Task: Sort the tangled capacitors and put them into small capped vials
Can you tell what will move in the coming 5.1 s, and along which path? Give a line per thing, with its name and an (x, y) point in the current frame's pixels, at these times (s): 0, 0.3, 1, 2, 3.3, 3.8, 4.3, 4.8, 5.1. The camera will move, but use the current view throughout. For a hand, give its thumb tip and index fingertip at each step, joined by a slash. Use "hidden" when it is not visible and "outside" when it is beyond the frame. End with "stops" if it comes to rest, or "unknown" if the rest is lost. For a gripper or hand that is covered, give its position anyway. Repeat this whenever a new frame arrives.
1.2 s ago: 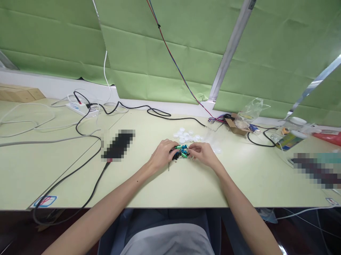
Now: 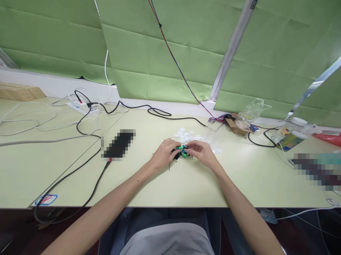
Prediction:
right hand: (186, 151)/(186, 148) (186, 151)/(186, 147) (186, 150)/(185, 147) (185, 151)/(184, 148) (184, 150)/(187, 156) (184, 150)/(184, 148) (185, 147)/(188, 158) (184, 151)/(184, 147) (185, 146)/(188, 157)

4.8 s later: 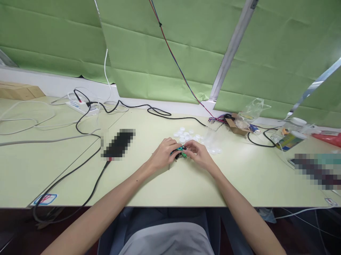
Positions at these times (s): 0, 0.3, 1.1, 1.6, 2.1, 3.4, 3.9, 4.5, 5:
right hand: (184, 151)/(184, 147) (185, 146)/(188, 157) (183, 148)/(186, 154) (180, 149)/(182, 146) (181, 143)/(187, 153) (180, 149)/(182, 149) (180, 149)/(181, 146) (182, 144)/(184, 155) (181, 149)/(183, 147)

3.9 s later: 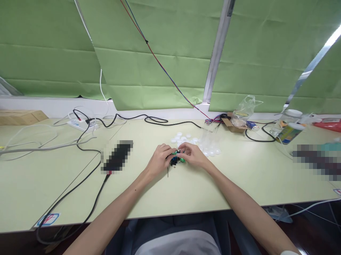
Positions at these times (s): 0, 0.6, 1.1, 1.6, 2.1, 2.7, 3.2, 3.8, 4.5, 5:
right hand: (177, 154)/(179, 151) (178, 150)/(182, 160) (178, 154)/(180, 153) (178, 152)/(181, 156) (177, 156)/(179, 153) (177, 154)/(179, 154) (179, 151)/(182, 159) (178, 154)/(181, 156) (178, 155)/(180, 155) (178, 156)/(180, 153)

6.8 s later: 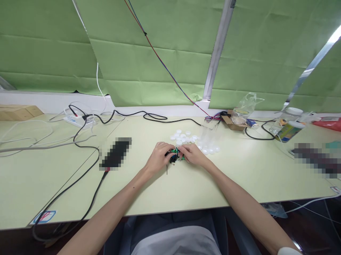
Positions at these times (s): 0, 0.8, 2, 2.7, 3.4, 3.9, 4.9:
right hand: (178, 147)/(181, 157) (177, 150)/(179, 154) (178, 148)/(182, 158) (178, 149)/(182, 158) (178, 149)/(182, 157) (176, 154)/(178, 151) (176, 152)/(178, 154)

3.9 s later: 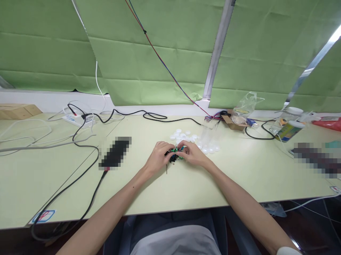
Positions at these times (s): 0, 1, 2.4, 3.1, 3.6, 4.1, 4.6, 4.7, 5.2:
right hand: (176, 153)/(178, 150) (176, 151)/(178, 154) (176, 154)/(177, 151) (176, 151)/(178, 151) (177, 148)/(181, 158) (176, 151)/(178, 153) (176, 149)/(179, 154) (175, 153)/(177, 151) (176, 147)/(180, 159)

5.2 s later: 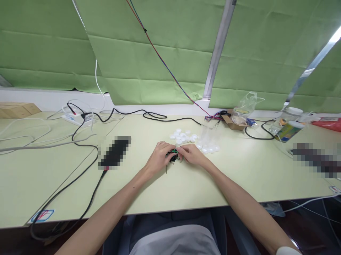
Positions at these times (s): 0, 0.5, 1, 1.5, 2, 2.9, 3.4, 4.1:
green capacitor with long leads: hidden hidden hidden (181, 140) (178, 144) (167, 141) stops
left hand: (175, 152)/(177, 153) (175, 153)/(177, 152) (174, 152)/(178, 149) (170, 145)/(171, 146) (176, 145)/(177, 146) (173, 142)/(168, 144) (174, 144)/(171, 144) (174, 144)/(171, 145)
right hand: (176, 147)/(180, 159) (175, 151)/(179, 154) (175, 151)/(177, 151) (182, 140)/(183, 142) (176, 147)/(178, 144) (178, 147)/(179, 143) (204, 132)/(203, 124) (201, 130)/(200, 124)

